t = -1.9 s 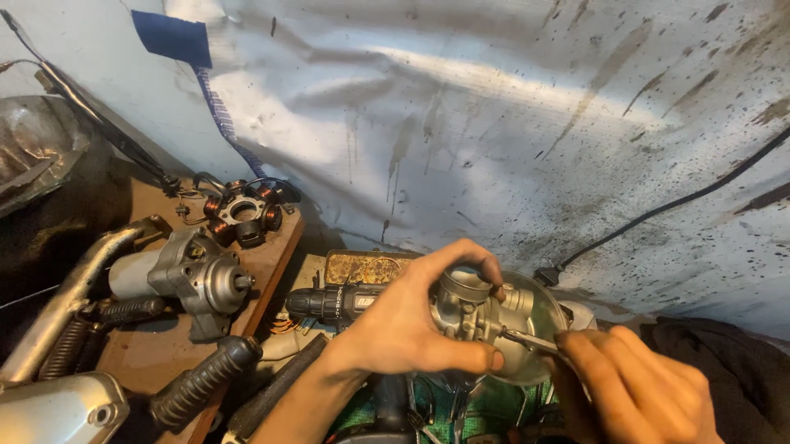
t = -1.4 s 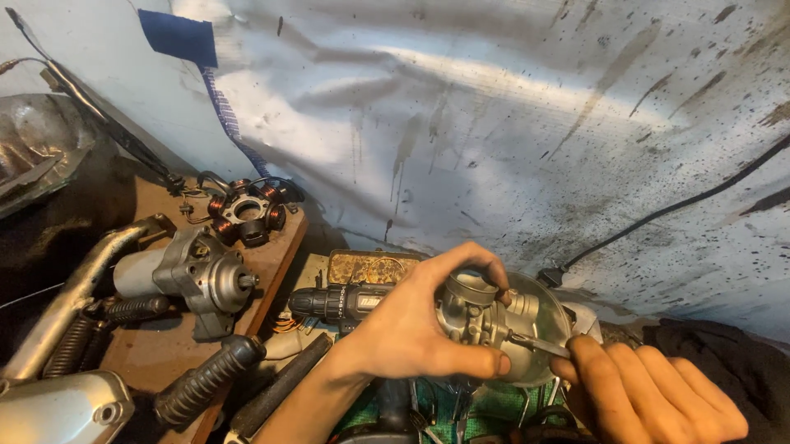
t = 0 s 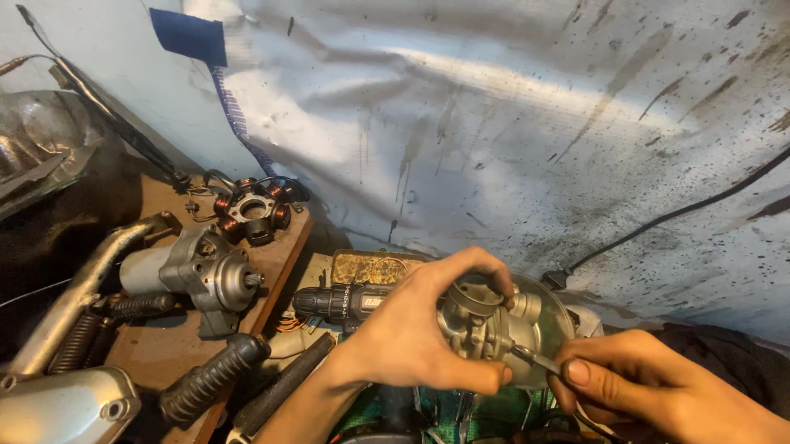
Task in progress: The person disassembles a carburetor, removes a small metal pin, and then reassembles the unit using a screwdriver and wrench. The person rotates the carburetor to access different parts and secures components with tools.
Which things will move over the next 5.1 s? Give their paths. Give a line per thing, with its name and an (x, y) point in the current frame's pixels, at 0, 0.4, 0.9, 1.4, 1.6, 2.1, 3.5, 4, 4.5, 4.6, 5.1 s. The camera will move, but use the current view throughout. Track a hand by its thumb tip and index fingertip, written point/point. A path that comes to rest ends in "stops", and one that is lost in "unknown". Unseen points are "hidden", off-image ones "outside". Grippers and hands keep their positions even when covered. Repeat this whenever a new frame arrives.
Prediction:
silver carburetor: (488, 328) (487, 318) (486, 321) (484, 315) (485, 313) (489, 336) (503, 340) (491, 317) (497, 325) (498, 326) (489, 339)
metal screwdriver: (547, 364) (541, 344) (544, 346) (547, 337) (545, 336) (543, 365) (546, 368) (541, 327) (548, 339) (549, 337) (621, 375)
left hand: (495, 376)/(507, 295) (498, 369)/(504, 287) (496, 372)/(505, 290) (500, 368)/(505, 288) (499, 362)/(502, 284) (498, 391)/(503, 305) (519, 395)/(520, 307) (518, 369)/(508, 287) (533, 389)/(518, 296) (533, 381)/(518, 290) (423, 352)/(470, 274)
right hand: (582, 370)/(577, 373) (571, 397)/(580, 331) (562, 374)/(558, 338) (578, 375)/(575, 337) (575, 350)/(589, 320) (567, 389)/(565, 365) (569, 372)/(564, 357) (589, 359)/(574, 316) (591, 371)/(570, 332) (581, 362)/(570, 326) (620, 383)/(611, 388)

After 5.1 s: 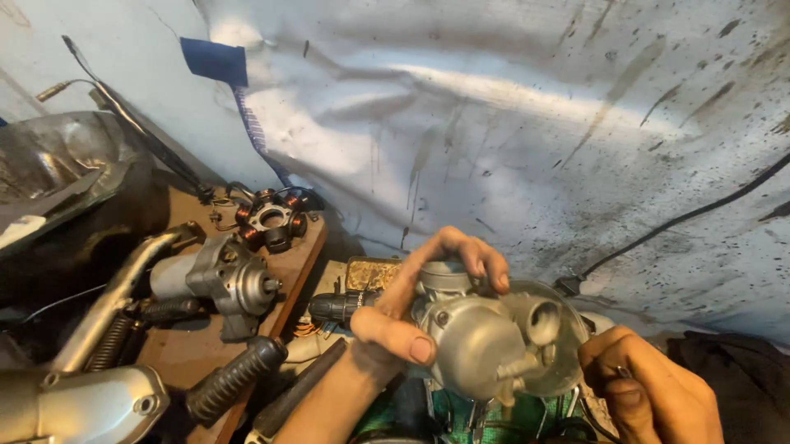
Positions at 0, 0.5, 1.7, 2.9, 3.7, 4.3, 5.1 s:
silver carburetor: (484, 333) (489, 349) (496, 375) (504, 356) (502, 330) (529, 336) (460, 289)
metal screwdriver: (621, 371) hidden (541, 347) (545, 328) hidden hidden hidden
left hand: (421, 345)/(466, 273) (466, 288)/(522, 267) (482, 331)/(502, 318) (511, 320)/(507, 312) (519, 341)/(501, 266) (484, 293)/(550, 283) (427, 238)/(470, 241)
right hand: (618, 378)/(613, 385) (519, 405)/(570, 381) (600, 398)/(579, 331) (584, 365)/(573, 317) (523, 401)/(577, 362) (479, 398)/(546, 380) (497, 433)/(505, 416)

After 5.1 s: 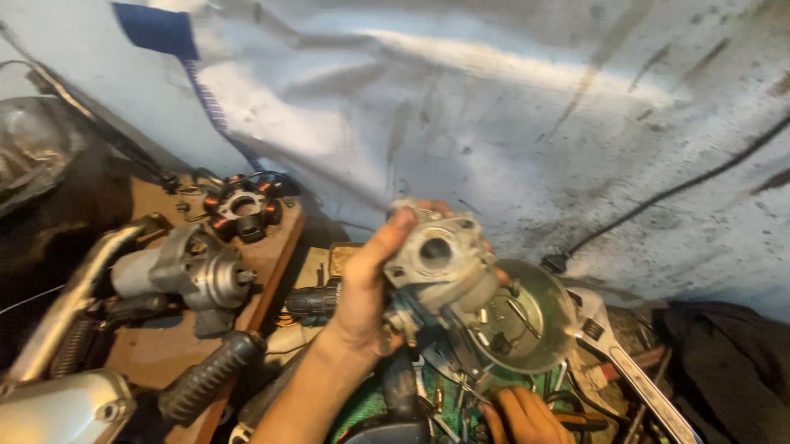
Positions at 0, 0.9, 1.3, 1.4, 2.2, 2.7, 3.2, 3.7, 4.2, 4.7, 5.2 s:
silver carburetor: (442, 269) (501, 282) (478, 276) (472, 275) (429, 316) (394, 326) (401, 310) (412, 284) (414, 283) (411, 280) (429, 285)
left hand: (402, 214)/(452, 214) (378, 258)/(465, 203) (450, 311)/(445, 195) (438, 309)/(436, 195) (410, 331)/(424, 248) (372, 344)/(389, 258) (384, 333)/(398, 250) (384, 300)/(399, 226) (390, 298)/(402, 219) (386, 298)/(405, 218) (395, 241)/(431, 207)
right hand: (489, 404)/(496, 388) (528, 307)/(537, 249) (518, 287)/(486, 270) (524, 309)/(491, 289) (464, 405)/(465, 385) (476, 402)/(483, 377) (519, 361)/(517, 344) (497, 329)/(476, 303) (475, 319)/(473, 293) (512, 328)/(491, 292) (490, 314)/(475, 305)

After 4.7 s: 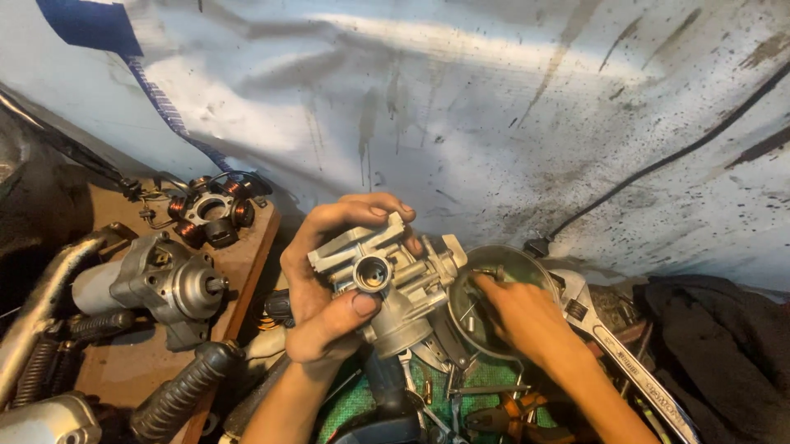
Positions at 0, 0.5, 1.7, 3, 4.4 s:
silver carburetor: (390, 284) (407, 288) (482, 368) (480, 387) (508, 297)
black cloth: (718, 358) (718, 358) (718, 358) (718, 358) outside
left hand: (365, 304)/(381, 222) (373, 245)/(409, 209) (496, 291)/(497, 304) (493, 297)/(511, 303) (539, 330)/(542, 311)
right hand: (501, 323)/(479, 289) (479, 310)/(464, 303) (544, 254)/(552, 228) (669, 304)/(657, 305) (768, 402)/(779, 402)

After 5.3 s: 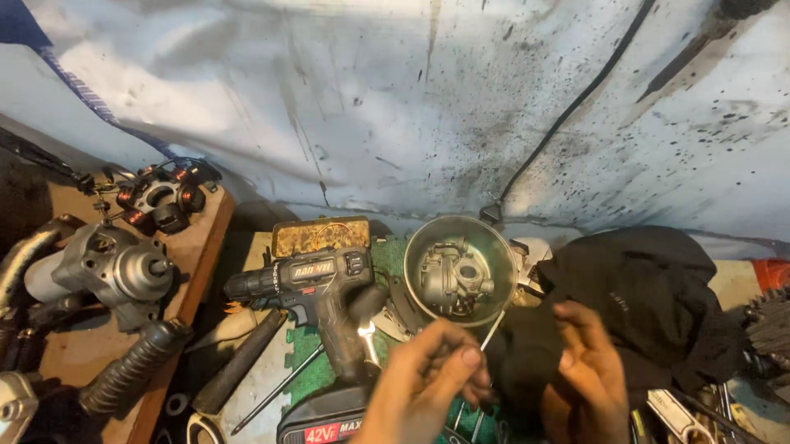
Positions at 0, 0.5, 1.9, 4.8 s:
thin metal pin: hidden (527, 344) (465, 348) (489, 340)
black cloth: (623, 314) (632, 316) (614, 320) (590, 326)
left hand: (480, 351)/(483, 357) (498, 369)/(486, 369) (473, 321)/(474, 318) unknown
right hand: (570, 353)/(569, 319) (535, 371)/(506, 348) (477, 363)/(473, 335) (490, 358)/(506, 337)

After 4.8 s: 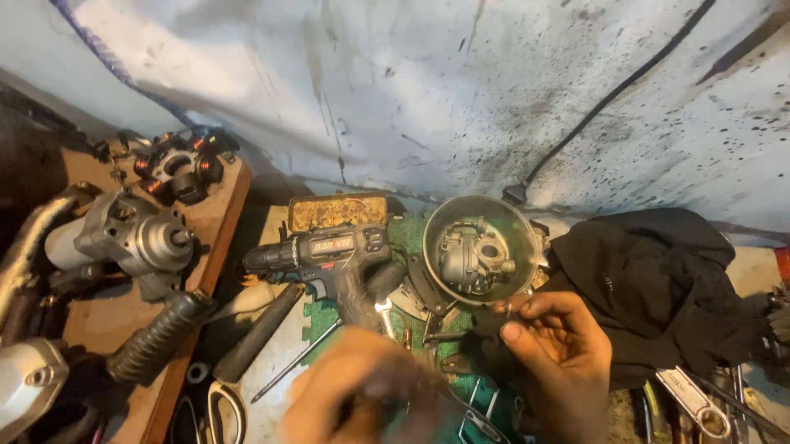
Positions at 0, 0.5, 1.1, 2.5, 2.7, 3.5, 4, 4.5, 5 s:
thin metal pin: (509, 311) (480, 325) (463, 292) (497, 321) (486, 303) (530, 319) (516, 332) (493, 314) (511, 304)
right hand: (509, 328)/(527, 308) (478, 342)/(497, 314) (600, 314)/(611, 301) (531, 324)/(530, 310) (585, 319)/(577, 305) (509, 327)/(514, 316) (599, 317)/(583, 303) (509, 325)/(511, 303) (506, 307)/(499, 303)

